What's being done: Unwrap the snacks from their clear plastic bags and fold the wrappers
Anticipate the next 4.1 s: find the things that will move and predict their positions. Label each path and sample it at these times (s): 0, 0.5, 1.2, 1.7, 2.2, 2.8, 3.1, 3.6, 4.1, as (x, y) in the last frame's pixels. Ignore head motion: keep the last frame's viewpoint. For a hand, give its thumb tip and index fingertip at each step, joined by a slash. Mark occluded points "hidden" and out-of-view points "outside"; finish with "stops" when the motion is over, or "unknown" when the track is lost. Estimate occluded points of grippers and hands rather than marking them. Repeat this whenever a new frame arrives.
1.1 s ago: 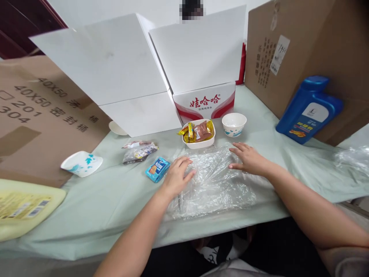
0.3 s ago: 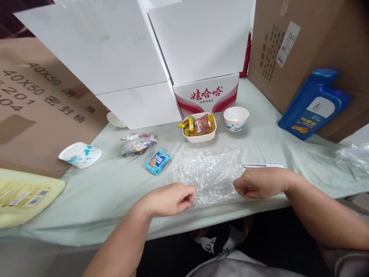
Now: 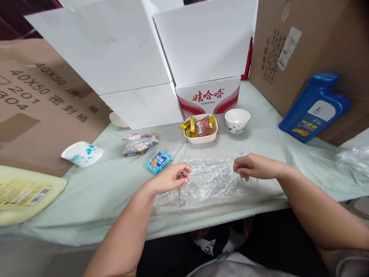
clear plastic bag: (211, 180) (209, 172) (214, 171) stops
white and metal tongs: (279, 169) (279, 169) (279, 169) (269, 167) (277, 158) stops
left hand: (186, 182)/(190, 176) (184, 164)/(186, 157) (204, 176)/(206, 169) (210, 185)/(213, 169) (211, 185)/(211, 165) (195, 195)/(192, 184) (182, 188)/(184, 188) (180, 181)/(181, 182) (182, 166)/(184, 163)
right hand: (240, 173)/(238, 176) (234, 159)/(233, 158) (233, 154)/(233, 155) (260, 164)/(257, 160) (214, 187)/(210, 163) (241, 185)/(235, 176) (247, 178)/(242, 178) (247, 177)/(244, 182) (241, 160)/(241, 163)

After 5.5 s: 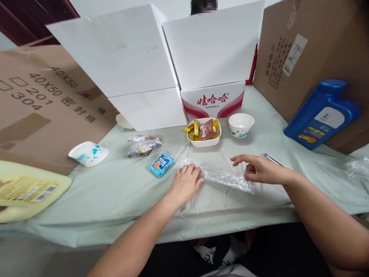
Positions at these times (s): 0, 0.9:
clear plastic bag: (219, 178) (225, 190)
left hand: (200, 179)/(200, 171) (227, 230)/(234, 202)
right hand: (247, 177)/(235, 168) (222, 164)/(218, 168)

